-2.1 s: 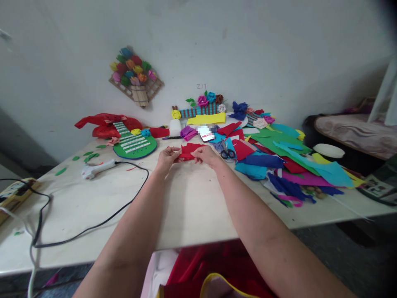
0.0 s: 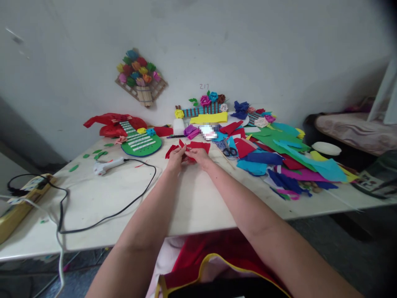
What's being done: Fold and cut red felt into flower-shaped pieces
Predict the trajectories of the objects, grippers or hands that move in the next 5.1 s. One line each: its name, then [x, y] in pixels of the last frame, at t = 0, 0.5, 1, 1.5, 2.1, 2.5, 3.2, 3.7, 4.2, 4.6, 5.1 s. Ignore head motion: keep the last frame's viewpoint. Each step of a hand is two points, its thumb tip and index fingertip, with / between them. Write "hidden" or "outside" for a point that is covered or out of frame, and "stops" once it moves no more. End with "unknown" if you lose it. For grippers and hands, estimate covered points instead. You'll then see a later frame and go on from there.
narrow folded red felt piece: [184, 151] [184, 152] [184, 152] [186, 151] [185, 151] [185, 152] [185, 148] [185, 146] [185, 144] [185, 143] [163, 144]
left hand: [188, 146]/[188, 151] [184, 144]/[185, 147] [185, 144]/[183, 150] [189, 146]/[188, 150] [181, 142]/[186, 146] [185, 143]/[184, 145] [186, 144]/[187, 150] [187, 144]/[187, 149] [188, 146]/[188, 152] [187, 146]/[187, 149] [163, 150]/[164, 150]
right hand: [184, 152]/[185, 156] [184, 154]/[187, 156] [184, 153]/[186, 156] [186, 152]/[188, 156] [185, 152]/[187, 156] [185, 152]/[186, 156] [188, 150]/[187, 154] [187, 151]/[189, 155] [189, 150]/[188, 153] [190, 149]/[189, 152] [201, 145]/[199, 147]

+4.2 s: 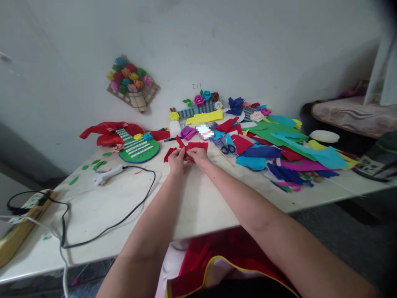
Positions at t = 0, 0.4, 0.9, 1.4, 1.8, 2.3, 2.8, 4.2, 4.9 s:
narrow folded red felt piece: [182, 147] [182, 145] [160, 148] [162, 154] [160, 159] stops
red felt square: [198, 147] [198, 147] [198, 147] [198, 147] [198, 147] [198, 147] [195, 148] [190, 151] [194, 160]
left hand: [186, 148]/[186, 153] [185, 148]/[185, 151] [161, 154]/[162, 154] [162, 162]/[159, 160] [162, 163]/[157, 161] [170, 156]/[169, 152] [182, 152]/[181, 153] [186, 152]/[187, 149] [183, 151]/[184, 153]
right hand: [187, 151]/[186, 155] [187, 150]/[187, 154] [199, 145]/[196, 148] [198, 147]/[196, 151] [196, 150]/[194, 151] [186, 165]/[183, 161] [189, 156]/[187, 150] [196, 146]/[195, 146] [197, 149]/[200, 148]

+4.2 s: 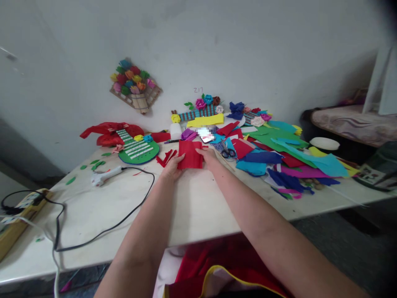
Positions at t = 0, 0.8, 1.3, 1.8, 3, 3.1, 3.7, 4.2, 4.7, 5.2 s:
red felt square: [190, 155] [195, 164] [195, 169] stops
left hand: [186, 155]/[187, 152] [183, 154]/[183, 155] [189, 158]/[186, 161] [190, 157]/[186, 160] [187, 160]/[188, 157] [187, 161]/[188, 157] [187, 162]/[189, 159] [189, 162]/[188, 156] stops

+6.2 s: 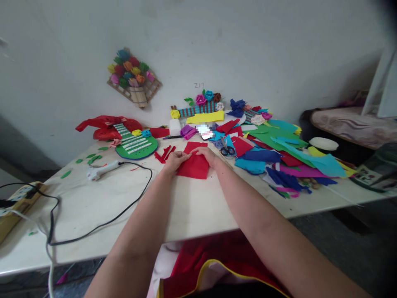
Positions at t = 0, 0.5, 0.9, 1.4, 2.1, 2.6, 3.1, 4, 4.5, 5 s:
left hand: [191, 155]/[188, 158] [191, 155]/[187, 158] [192, 157]/[189, 158] [191, 155]/[187, 159] [192, 154]/[187, 159] [191, 153]/[190, 159] [188, 152]/[187, 159] [186, 149]/[184, 154] [186, 148]/[183, 153] [187, 151]/[184, 155]
right hand: [197, 154]/[192, 153] [194, 155]/[190, 153] [193, 154]/[193, 154] [194, 152]/[195, 154] [193, 150]/[194, 151] [193, 150]/[195, 154] [193, 151]/[195, 154] [196, 145]/[194, 147] [190, 155]/[191, 150] [189, 158]/[190, 152]

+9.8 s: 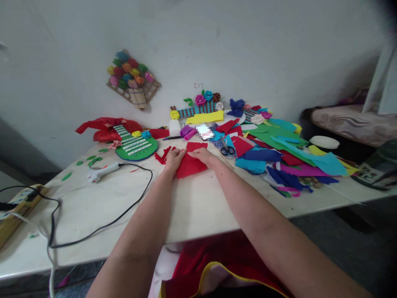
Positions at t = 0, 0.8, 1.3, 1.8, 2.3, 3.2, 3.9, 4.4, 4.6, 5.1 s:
red felt square: [190, 165] [190, 166] [191, 165] [190, 165] [190, 164] [191, 165] [192, 168] [191, 167] [192, 167] [187, 156]
left hand: [188, 149]/[184, 156] [187, 150]/[184, 155] [186, 148]/[181, 157] [185, 148]/[180, 157] [188, 150]/[184, 155] [188, 149]/[185, 154] [193, 153]/[188, 155] [192, 152]/[188, 156] [191, 151]/[187, 155] [178, 144]/[178, 148]
right hand: [187, 154]/[193, 158] [189, 154]/[193, 158] [188, 153]/[194, 158] [189, 151]/[196, 157] [190, 152]/[192, 155] [191, 151]/[194, 153] [189, 159]/[193, 158] [188, 161]/[192, 160] [189, 160]/[193, 157] [197, 140]/[193, 148]

